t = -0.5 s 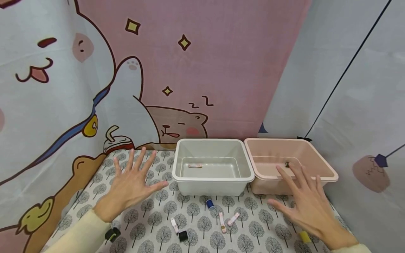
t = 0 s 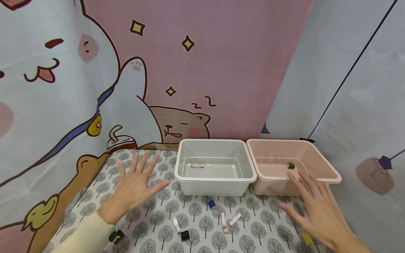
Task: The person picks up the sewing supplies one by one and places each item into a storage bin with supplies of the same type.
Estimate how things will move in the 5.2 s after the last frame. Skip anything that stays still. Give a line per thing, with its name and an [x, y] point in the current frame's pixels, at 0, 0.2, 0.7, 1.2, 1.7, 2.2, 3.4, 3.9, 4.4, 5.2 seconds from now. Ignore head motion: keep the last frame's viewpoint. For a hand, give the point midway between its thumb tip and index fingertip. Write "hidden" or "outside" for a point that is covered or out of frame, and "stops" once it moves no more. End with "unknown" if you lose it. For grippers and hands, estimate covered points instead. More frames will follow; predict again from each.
yellow thread spool: [307, 238] [307, 238] [307, 238] [307, 238] [307, 238] [307, 238] [300, 224] [287, 202] [281, 181] [276, 153]
left hand: [167, 166] [168, 168] [173, 171] [180, 169] [187, 167] [192, 163] unknown
right hand: [289, 190] [291, 194] [292, 207] [291, 212] [298, 220] [300, 230] [298, 227] [290, 206] [287, 185] [281, 156]

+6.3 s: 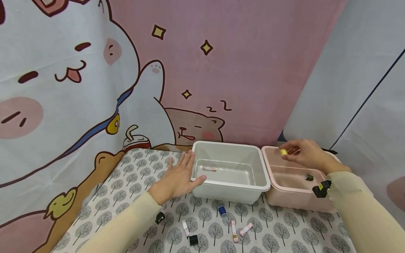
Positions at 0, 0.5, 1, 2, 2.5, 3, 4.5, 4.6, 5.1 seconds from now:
right hand: [285, 155] [284, 153] [284, 158] [275, 183] [268, 200] [260, 212] [247, 232] stops

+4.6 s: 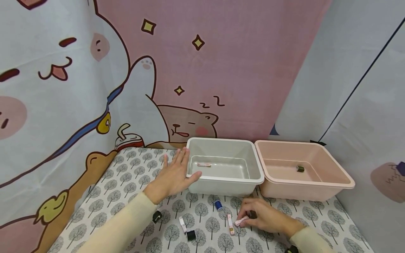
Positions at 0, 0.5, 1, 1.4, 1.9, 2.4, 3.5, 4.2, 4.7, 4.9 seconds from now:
small pink and white needle pack: [241, 221] [243, 219] [241, 213] [237, 203] [234, 177] [226, 157] [220, 142] [213, 168] stops
right hand: [243, 225] [244, 222] [243, 217] [242, 206] [239, 180] [231, 158] [224, 144] [228, 148] [231, 158] [233, 163]

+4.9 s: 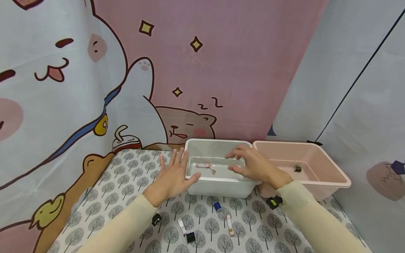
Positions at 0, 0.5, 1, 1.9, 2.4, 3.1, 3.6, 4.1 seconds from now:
right hand: [232, 164] [237, 174] [236, 186] [230, 214] [229, 223] [230, 229] stops

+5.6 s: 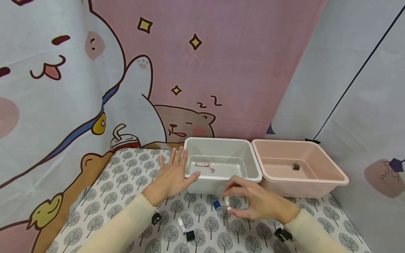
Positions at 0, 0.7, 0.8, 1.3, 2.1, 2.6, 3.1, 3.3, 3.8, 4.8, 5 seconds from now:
small pink and white needle pack with gold end: [228, 203] [229, 189] [229, 187] [229, 175] [227, 160] [224, 150] [222, 144] [221, 144] [209, 170] stops
right hand: [230, 207] [231, 193] [231, 192] [232, 179] [230, 161] [227, 151] [224, 145] [224, 145] [225, 148] [227, 150] [227, 151]

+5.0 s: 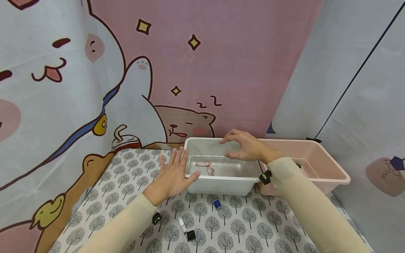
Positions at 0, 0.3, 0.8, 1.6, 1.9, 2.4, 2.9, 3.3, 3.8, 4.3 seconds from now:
right hand: [227, 150] [228, 153] [232, 161] [231, 180] [229, 190] [220, 206] [212, 223] [203, 233] [195, 237] [193, 238]

